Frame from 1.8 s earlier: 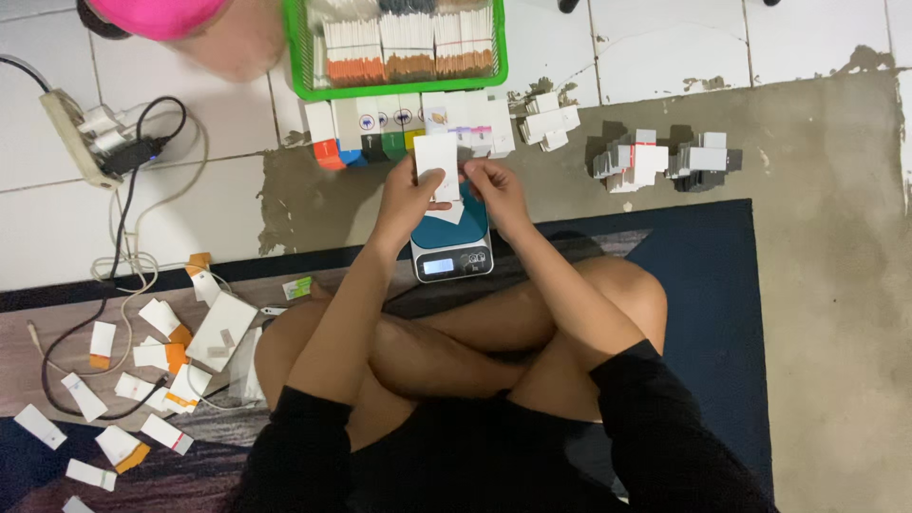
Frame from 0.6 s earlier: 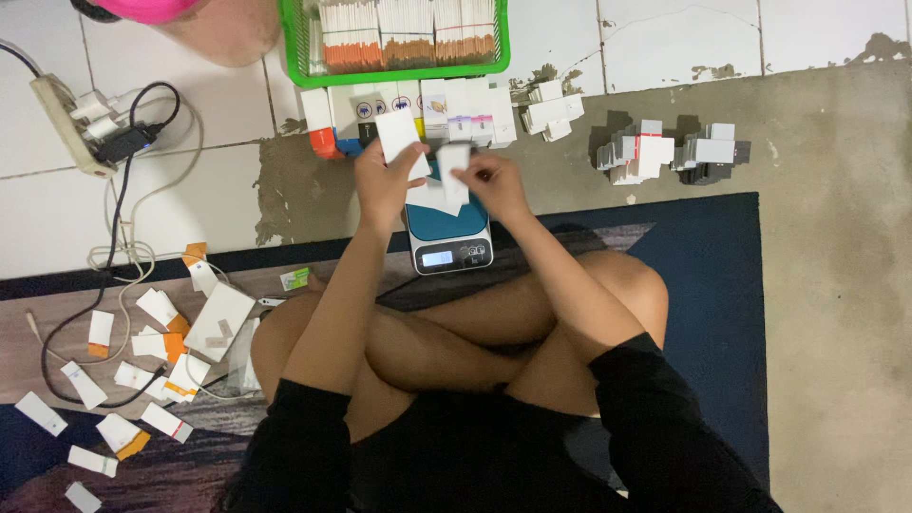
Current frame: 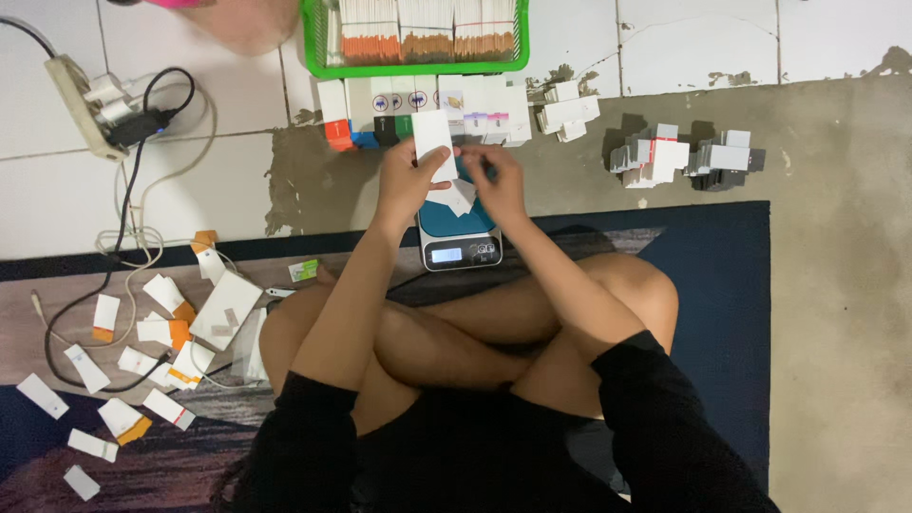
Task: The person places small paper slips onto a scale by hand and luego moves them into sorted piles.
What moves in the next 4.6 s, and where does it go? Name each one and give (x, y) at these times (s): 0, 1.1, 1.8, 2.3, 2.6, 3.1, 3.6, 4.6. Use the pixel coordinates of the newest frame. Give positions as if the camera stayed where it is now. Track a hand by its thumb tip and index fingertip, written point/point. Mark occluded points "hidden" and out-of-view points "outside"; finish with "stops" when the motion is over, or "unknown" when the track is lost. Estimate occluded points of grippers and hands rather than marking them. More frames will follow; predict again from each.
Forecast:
stack of white paper slips: (433, 141) (458, 163) (543, 119) hidden hidden hidden hidden hidden
bunch of white paper slips: (455, 198) (455, 198) (455, 198) (455, 198) (455, 198) (441, 260) (465, 257) (466, 233)
left hand: (448, 146)/(443, 141) (471, 172)/(473, 156) (456, 140)/(434, 115) (348, 267)/(363, 253) (342, 281)/(354, 269) (332, 358)/(347, 349) (442, 218)/(442, 195) (432, 211)/(435, 214)
right hand: (465, 154)/(465, 164) (463, 160)/(465, 161) (552, 123)/(554, 119) (526, 134)/(533, 111) (469, 177)/(474, 151) (447, 230)/(438, 217) (466, 221)/(465, 215) (478, 211)/(474, 206)

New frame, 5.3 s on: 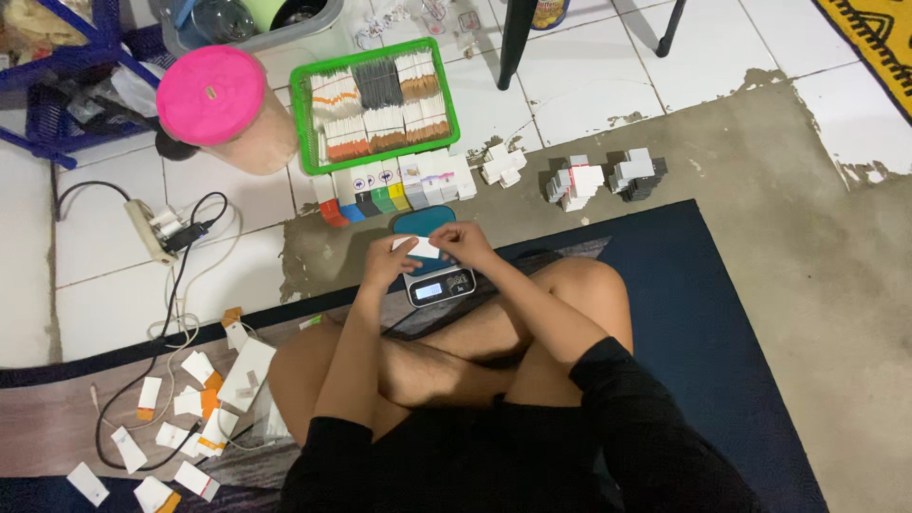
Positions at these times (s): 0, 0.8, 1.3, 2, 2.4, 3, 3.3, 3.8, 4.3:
bunch of white paper slips: (416, 248) (508, 162) (497, 162) stops
left hand: (418, 237)/(415, 238) (419, 225)/(401, 204) (427, 224)/(415, 201) (450, 313)/(434, 321) (453, 318)/(446, 324) (545, 397)/(531, 390) (518, 383)/(509, 368) (227, 399)/(228, 393) (281, 421)/(276, 412)
right hand: (430, 241)/(431, 239) (516, 174)/(523, 175) (513, 169)/(515, 171) (511, 232)/(508, 227) (610, 328)/(596, 306) (681, 346)/(648, 307) (627, 314)/(604, 297) (543, 246)/(528, 241) (533, 242)/(524, 240)

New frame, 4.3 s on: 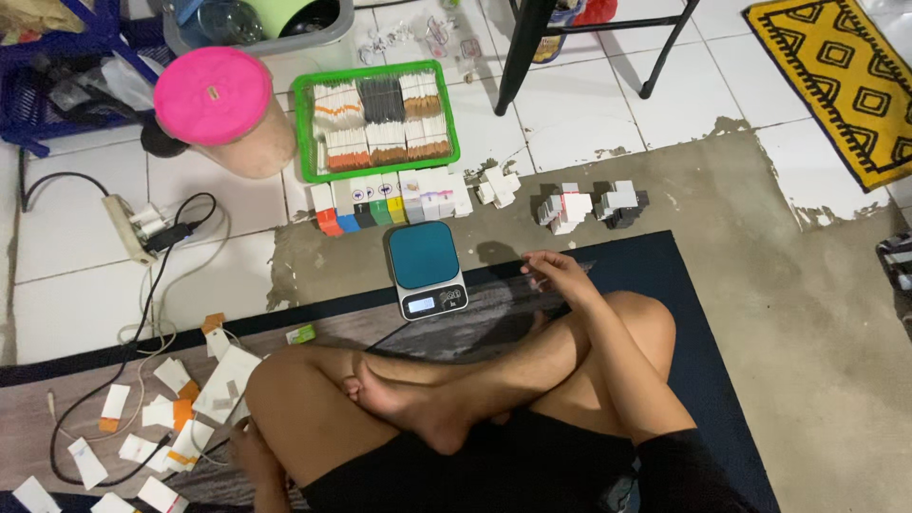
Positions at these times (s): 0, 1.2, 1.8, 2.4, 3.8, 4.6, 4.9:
bunch of white paper slips: hidden hidden (440, 234) (417, 261) stops
left hand: (263, 428)/(258, 420) (304, 364)/(282, 345) (316, 356)/(292, 340) (390, 332)/(337, 278) stops
right hand: (532, 259)/(522, 257) (466, 206)/(470, 210) (452, 248)/(453, 248) (470, 206)/(469, 202) (437, 256)/(439, 248) (463, 203)/(473, 206) (468, 204)/(477, 205)

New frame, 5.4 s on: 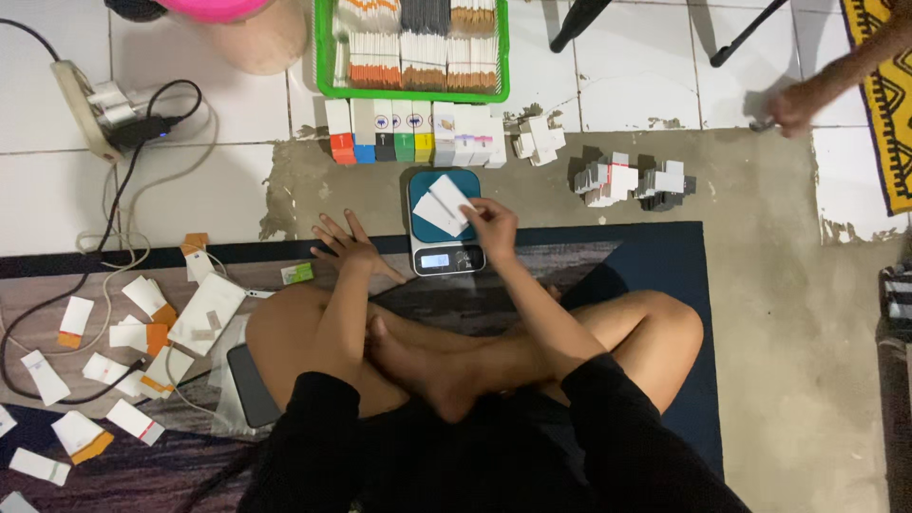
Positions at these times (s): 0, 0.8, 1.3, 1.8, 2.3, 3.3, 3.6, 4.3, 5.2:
bunch of white paper slips: (436, 215) (436, 215) (436, 215) (436, 215) (436, 215) (436, 215) (436, 215) (436, 215) (425, 233)
white paper slip: (452, 198) (448, 204) (519, 163) (518, 155) (506, 142) hidden hidden hidden hidden
white paper slip: hidden hidden hidden hidden hidden (485, 174) (444, 204) (448, 213) hidden
left hand: (406, 280)/(343, 211) (405, 283)/(343, 212) (404, 283)/(344, 212) (405, 284)/(345, 214) (407, 283)/(345, 213) (406, 280)/(346, 212) (404, 281)/(345, 212) (407, 286)/(345, 213) (409, 263)/(401, 204)
right hand: (457, 206)/(463, 202) (460, 208)/(465, 209) (522, 178)/(519, 182) (520, 169)/(520, 174) (513, 153)/(514, 157) (494, 184)/(493, 197) (456, 211)/(462, 210) (478, 209)/(480, 199) (440, 250)/(436, 236)

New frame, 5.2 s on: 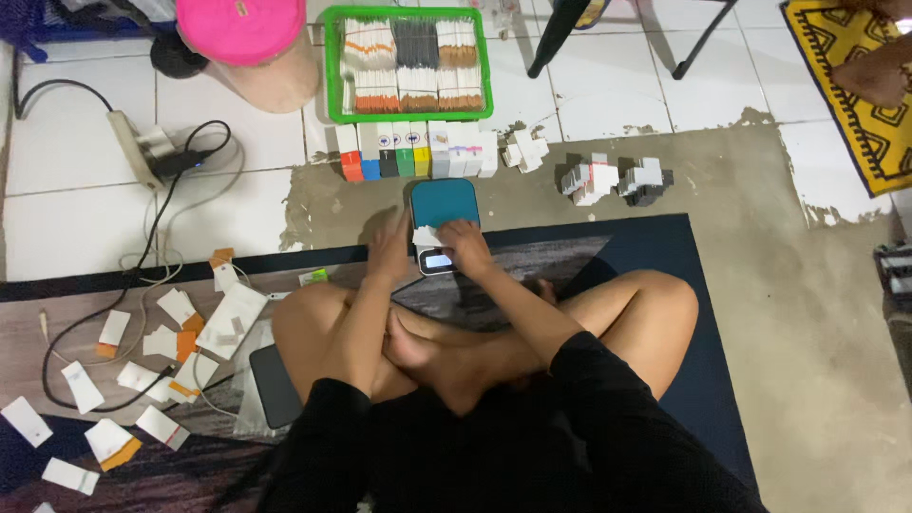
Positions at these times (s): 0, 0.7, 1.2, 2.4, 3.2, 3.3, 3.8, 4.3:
bunch of white paper slips: (428, 237) (443, 230) (442, 228) (440, 223) (471, 238) (475, 239) (486, 229) (534, 152)
left hand: (414, 263)/(404, 209) (433, 238)/(427, 227) (442, 239)/(431, 224) (429, 229)/(427, 225) (468, 233)/(463, 239) (477, 237)/(473, 240) (489, 229)/(484, 228) (487, 222)/(482, 239)
right hand: (441, 251)/(437, 237) (456, 229)/(454, 220) (454, 227)/(452, 218) (453, 224)/(450, 217) (484, 251)/(494, 213) (496, 239)/(497, 222) (504, 228)/(508, 225) (551, 147)/(557, 144)

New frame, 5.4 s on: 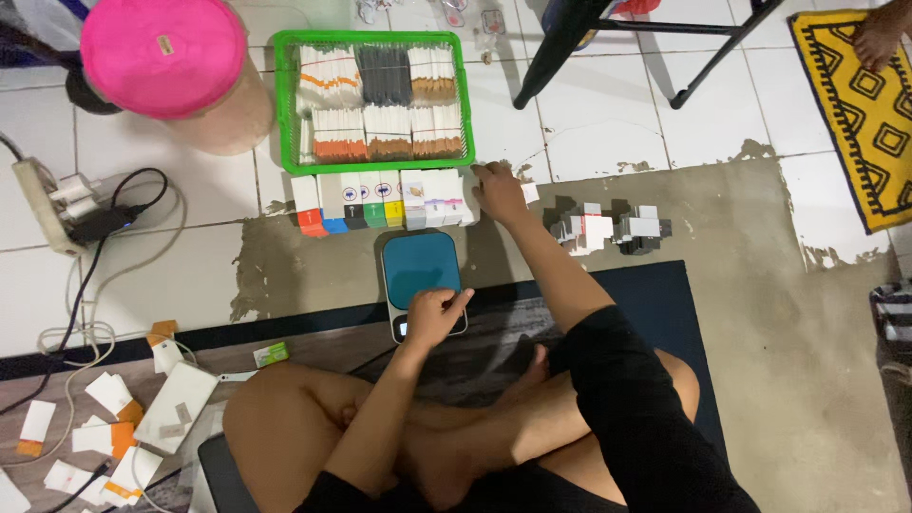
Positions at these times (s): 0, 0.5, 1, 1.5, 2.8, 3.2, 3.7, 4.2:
bunch of white paper slips: hidden hidden (473, 202) (446, 272) (408, 276) stops
white paper slip: hidden hidden hidden hidden hidden (474, 216) (409, 274) (409, 274)
left hand: (468, 290)/(455, 314) (468, 285)/(448, 316) (465, 286)/(446, 316) (363, 271)/(369, 281) (354, 262)/(360, 267) (354, 262)/(361, 269) (357, 264)/(363, 269) (373, 264)/(366, 270)
right hand: (477, 187)/(474, 171) (474, 190)/(469, 178) (483, 193)/(484, 186) (456, 270)/(463, 265) (468, 186)/(467, 181) (495, 210)/(496, 206) (421, 273)/(427, 257) (481, 212)/(484, 210)

